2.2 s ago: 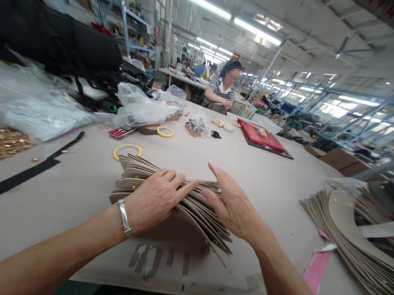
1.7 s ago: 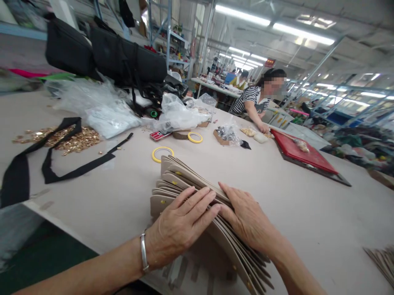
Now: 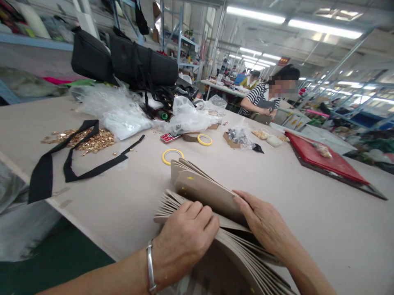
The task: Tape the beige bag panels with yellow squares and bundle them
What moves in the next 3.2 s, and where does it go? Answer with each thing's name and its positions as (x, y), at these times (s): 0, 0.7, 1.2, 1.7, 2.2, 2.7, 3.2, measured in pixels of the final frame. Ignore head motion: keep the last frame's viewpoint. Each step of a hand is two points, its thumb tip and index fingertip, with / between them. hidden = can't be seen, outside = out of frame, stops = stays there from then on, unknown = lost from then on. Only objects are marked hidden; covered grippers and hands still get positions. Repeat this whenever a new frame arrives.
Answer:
stack of beige bag panels: (215, 229) (212, 221) (214, 221) (215, 222) (220, 217) (214, 211) (208, 205)
left hand: (211, 227)/(213, 225) (199, 228)/(216, 206) (213, 231)/(225, 212) (215, 218)/(233, 192) (212, 215)/(228, 190) stops
right hand: (237, 198)/(231, 193) (238, 201)/(232, 196) (242, 200)/(238, 203) (238, 215)/(234, 200) (339, 289)/(313, 242) outside (275, 249)/(284, 209)

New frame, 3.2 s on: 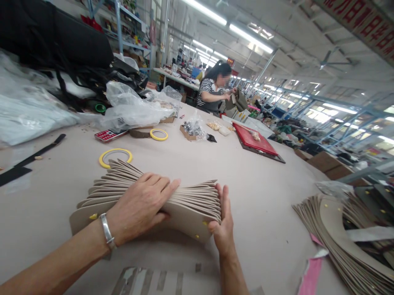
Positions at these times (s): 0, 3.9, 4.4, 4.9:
stack of beige bag panels: (157, 203) hidden hidden (372, 241)

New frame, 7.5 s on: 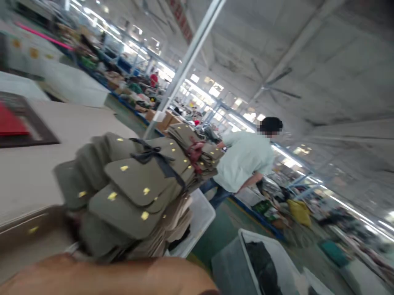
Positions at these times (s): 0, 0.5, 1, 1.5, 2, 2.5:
stack of beige bag panels: hidden hidden (56, 288) outside outside outside
pink and white fabric strip: hidden hidden outside outside outside (76, 210)

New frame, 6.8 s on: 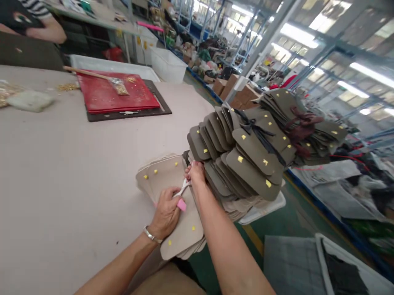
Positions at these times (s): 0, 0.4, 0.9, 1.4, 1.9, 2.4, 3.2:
stack of beige bag panels: (174, 205) (174, 202) (170, 203) (150, 218) (142, 224) stops
stack of beige bag panels: (188, 246) (189, 245) (187, 240) (178, 246) (172, 239) stops
pink and white fabric strip: (183, 190) (174, 196) (169, 195) (150, 208) (145, 213) (146, 209) (141, 215)
left hand: (179, 200)/(183, 202) (156, 208)/(163, 205) (158, 201)/(161, 203) (132, 207)/(137, 209) (123, 222)/(130, 215) (127, 203)/(134, 218) (114, 215)/(113, 236)
right hand: (187, 158)/(184, 160) (191, 167)/(189, 170) unknown

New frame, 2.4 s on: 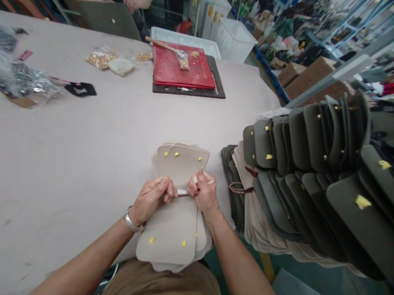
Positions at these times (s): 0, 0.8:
left hand: (167, 179)/(169, 196) (154, 185)/(149, 202)

